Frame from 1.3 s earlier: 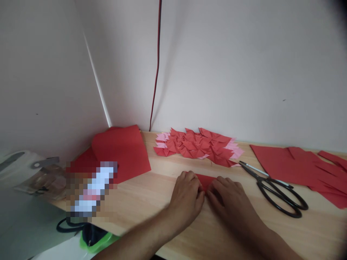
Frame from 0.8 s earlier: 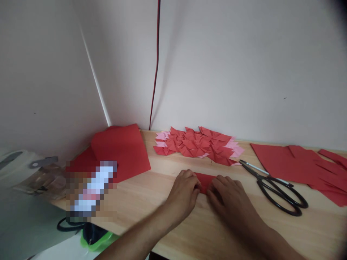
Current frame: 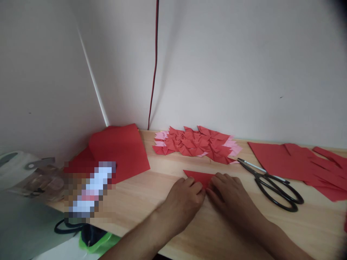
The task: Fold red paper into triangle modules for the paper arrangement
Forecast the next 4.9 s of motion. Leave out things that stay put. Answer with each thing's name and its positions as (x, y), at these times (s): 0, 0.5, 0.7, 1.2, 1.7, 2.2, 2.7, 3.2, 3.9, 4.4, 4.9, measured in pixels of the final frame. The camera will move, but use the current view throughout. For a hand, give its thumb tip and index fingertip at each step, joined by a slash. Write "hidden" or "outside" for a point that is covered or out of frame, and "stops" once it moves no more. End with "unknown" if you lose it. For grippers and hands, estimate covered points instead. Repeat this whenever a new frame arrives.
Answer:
small folded red paper: (204, 179) (206, 181) (204, 180) (205, 180) (205, 180) (206, 181) (208, 179) (207, 186) (206, 192) (203, 191) (204, 190)
left hand: (200, 198)/(201, 197) (200, 198)/(200, 196) (199, 199)/(201, 196) (200, 200)/(200, 199) (199, 198)/(200, 199) (204, 194)/(201, 196) (204, 190)/(201, 191) (204, 188)/(206, 192) (201, 192)/(200, 196) (199, 197)/(196, 192) (201, 200)/(204, 196)
right hand: (210, 187)/(213, 192) (217, 189)/(217, 193) (220, 195)/(211, 192) (225, 200)/(210, 196) (223, 204)/(210, 197) (219, 194)/(213, 196) (212, 191)/(209, 193) (212, 186)/(214, 193) stops

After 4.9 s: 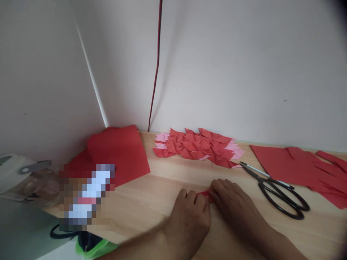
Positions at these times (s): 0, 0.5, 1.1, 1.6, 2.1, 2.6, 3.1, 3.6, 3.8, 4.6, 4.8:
small folded red paper: (206, 195) (206, 197) (195, 199) (204, 196) (207, 198) (210, 198) (203, 200) (207, 198) (209, 197) (211, 204) (213, 201)
left hand: (203, 206)/(207, 201) (209, 214)/(207, 199) (210, 220)/(208, 197) (207, 224)/(205, 197) (216, 231)/(208, 195) (217, 237)/(208, 199) (205, 235)/(203, 202) (215, 241)/(207, 201) (210, 224)/(205, 199) (210, 214)/(204, 201) (208, 205)/(209, 196)
right hand: (214, 191)/(215, 198) (215, 191)/(214, 198) (215, 211)/(202, 191) (206, 228)/(202, 198) (210, 224)/(200, 198) (223, 222)/(217, 194) (210, 227)/(203, 198) (220, 226)/(211, 197) (228, 223)/(218, 196) (220, 205)/(220, 201) (221, 197)/(219, 199)

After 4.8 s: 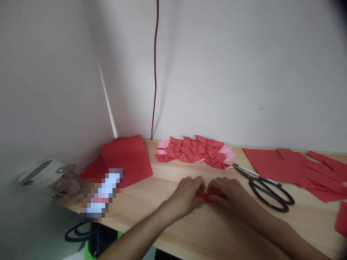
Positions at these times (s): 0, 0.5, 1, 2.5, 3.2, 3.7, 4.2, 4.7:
small folded red paper: (206, 197) (207, 183) (208, 185) (211, 185) (209, 187) (209, 184) (212, 185) (212, 186)
left hand: (202, 201)/(203, 193) (204, 178)/(207, 184) (204, 181)/(208, 185) (202, 187)/(203, 191) (207, 182)/(209, 186) (206, 188)/(205, 190) (207, 188)/(204, 191) (206, 190)/(207, 192)
right hand: (213, 193)/(211, 195) (211, 177)/(212, 185) (212, 180)/(215, 189) (216, 190)/(219, 193) (213, 182)/(216, 193) (214, 186)/(219, 193) (220, 190)/(225, 196) (217, 193)/(224, 199)

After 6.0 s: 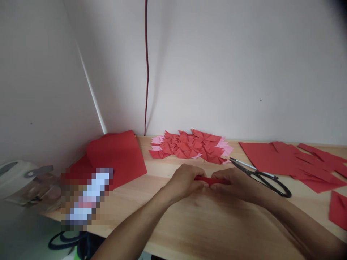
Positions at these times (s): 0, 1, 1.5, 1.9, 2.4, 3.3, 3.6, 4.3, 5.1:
small folded red paper: (210, 181) (203, 171) (202, 174) (204, 170) (206, 172) (209, 180) (208, 173) (209, 173) (210, 180)
left hand: (206, 184)/(206, 186) (202, 166)/(201, 165) (206, 166)/(204, 166) (203, 174)/(207, 164) (204, 166)/(207, 166) (208, 173)/(212, 171) (211, 179)/(209, 179) (203, 173)/(207, 171) (205, 181)/(211, 182)
right hand: (212, 186)/(224, 192) (220, 160)/(215, 149) (212, 174)/(205, 167) (213, 171)/(207, 164) (213, 174)/(208, 162) (214, 173)/(212, 175) (215, 171)/(213, 174) (213, 173)/(212, 173) (212, 175)/(219, 185)

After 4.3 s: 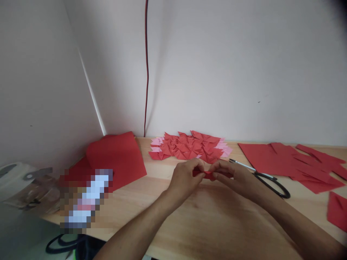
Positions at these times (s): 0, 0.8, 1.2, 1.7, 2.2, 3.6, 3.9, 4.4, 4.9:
small folded red paper: (208, 175) (210, 181) (209, 186) (206, 188) hidden (204, 177) (200, 179) (205, 176) (202, 178)
left hand: (203, 175)/(206, 172) (204, 182)/(210, 184) (205, 184)/(210, 184) (205, 184)/(208, 185) (205, 180)/(204, 181) (202, 195)/(204, 181) (197, 193)/(197, 178) (218, 210)/(206, 179) (210, 202)/(208, 179)
right hand: (213, 174)/(212, 175) (211, 176)/(219, 187) (211, 179)/(218, 190) (209, 180)/(212, 187) (212, 178)/(207, 184) (205, 197)/(202, 180) (205, 199)/(203, 180) (212, 199)/(206, 182) (207, 195)/(203, 178)

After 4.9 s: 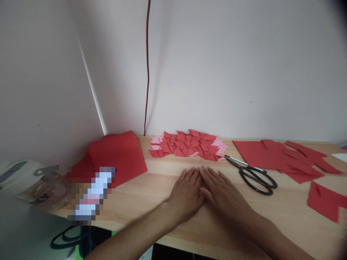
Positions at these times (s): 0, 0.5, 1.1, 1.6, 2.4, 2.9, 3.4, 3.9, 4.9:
left hand: (207, 193)/(205, 174) (197, 191)/(193, 175) (202, 181)/(198, 179) (199, 177)/(197, 177) (200, 175)/(199, 175) (199, 172)/(198, 174) (198, 173)/(196, 175) (197, 172)/(196, 174) (195, 172)/(193, 173)
right hand: (205, 187)/(201, 172) (202, 192)/(200, 174) (206, 177)/(202, 177) (208, 174)/(208, 180) (205, 173)/(207, 177) (205, 173)/(208, 175) (210, 174)/(208, 174) (212, 174)/(208, 174) (209, 173)/(207, 174)

